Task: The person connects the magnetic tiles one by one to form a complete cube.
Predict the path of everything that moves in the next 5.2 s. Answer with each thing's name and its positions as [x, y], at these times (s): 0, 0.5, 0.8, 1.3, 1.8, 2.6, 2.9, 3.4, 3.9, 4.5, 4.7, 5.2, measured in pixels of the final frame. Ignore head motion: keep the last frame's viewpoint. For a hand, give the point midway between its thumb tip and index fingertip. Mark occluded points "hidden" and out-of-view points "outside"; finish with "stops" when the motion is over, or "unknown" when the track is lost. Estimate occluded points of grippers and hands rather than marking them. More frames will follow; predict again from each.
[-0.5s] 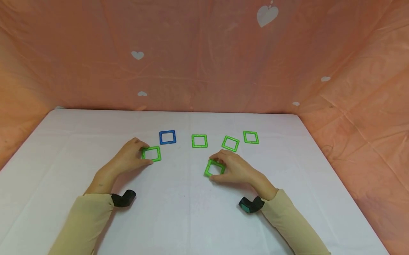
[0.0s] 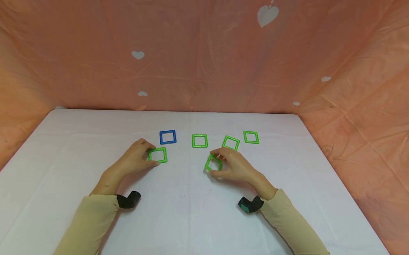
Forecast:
green square magnetic tile: [157, 155] [162, 156] [165, 157] [171, 157] [176, 158] [182, 159] [182, 159] [185, 159] [188, 159] stops
green square magnetic tile: [214, 164] [210, 159] [208, 159] [206, 157] [205, 157] [202, 157] [201, 157] [200, 157] [200, 156] [200, 156] stops
left hand: [154, 156] [159, 157] [161, 157] [167, 158] [172, 158] [178, 160] [179, 160] [182, 160] [184, 160] stops
right hand: [208, 164] [205, 158] [203, 157] [202, 155] [202, 155] [199, 155] [199, 155] [198, 155] [198, 155] [199, 153] [200, 151] [200, 148]

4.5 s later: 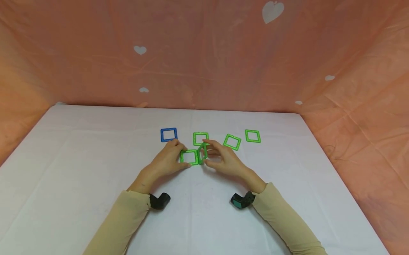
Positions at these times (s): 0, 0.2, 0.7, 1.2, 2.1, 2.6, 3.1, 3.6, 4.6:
green square magnetic tile: [202, 154] [203, 153] [202, 151] [199, 149] [196, 148] [194, 147] stops
green square magnetic tile: [201, 139] [201, 139] [201, 139] [201, 139] [201, 139] [201, 139] [201, 139] [201, 140] [214, 144]
left hand: [186, 159] [186, 159] [187, 161] [187, 162] [187, 154] stops
right hand: [201, 151] [201, 149] [202, 146] [199, 144] [197, 144] [197, 140] [201, 137] [199, 140] [211, 144]

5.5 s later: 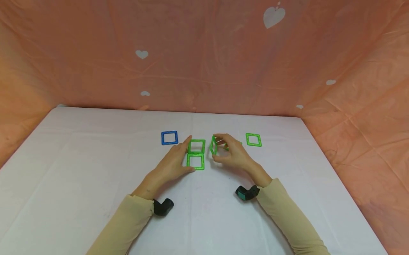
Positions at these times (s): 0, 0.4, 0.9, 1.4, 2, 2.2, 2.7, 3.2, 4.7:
green square magnetic tile: [213, 147] [212, 150] [208, 154] [208, 154] [208, 155] [207, 154] [207, 154] [207, 153] [206, 147]
right hand: [211, 146] [208, 150] [206, 154] [205, 155] [205, 153] [204, 154] [203, 152] [204, 150] [206, 147]

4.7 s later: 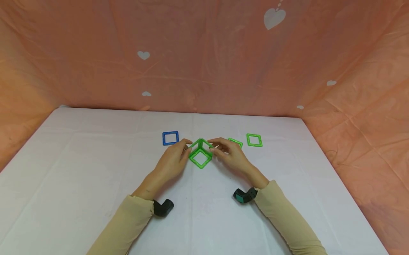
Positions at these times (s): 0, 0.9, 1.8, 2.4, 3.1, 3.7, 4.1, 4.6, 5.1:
green square magnetic tile: [235, 145] [235, 145] [235, 145] [235, 145] [235, 145] [234, 145] [233, 147] [232, 149] [227, 148]
right hand: [207, 147] [207, 146] [206, 147] [205, 149] [221, 142] [228, 144] [228, 146] [227, 147] [221, 145]

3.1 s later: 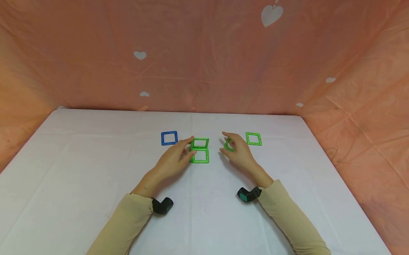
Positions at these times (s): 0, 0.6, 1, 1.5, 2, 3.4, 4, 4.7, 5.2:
green square magnetic tile: [232, 145] [233, 145] [232, 146] [231, 148] [225, 148] [212, 150] stops
right hand: [219, 141] [226, 143] [227, 145] [226, 147] [220, 145] [210, 148] [208, 150] [208, 149] [208, 146]

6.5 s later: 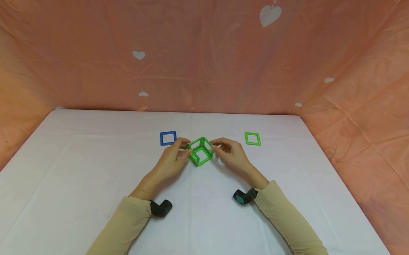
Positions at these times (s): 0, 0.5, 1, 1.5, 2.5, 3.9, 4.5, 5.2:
green square magnetic tile: [193, 156] [196, 159] [198, 161] stops
right hand: [209, 146] [208, 144] [205, 146] [204, 147] [206, 146] [239, 137] [244, 139] [240, 142]

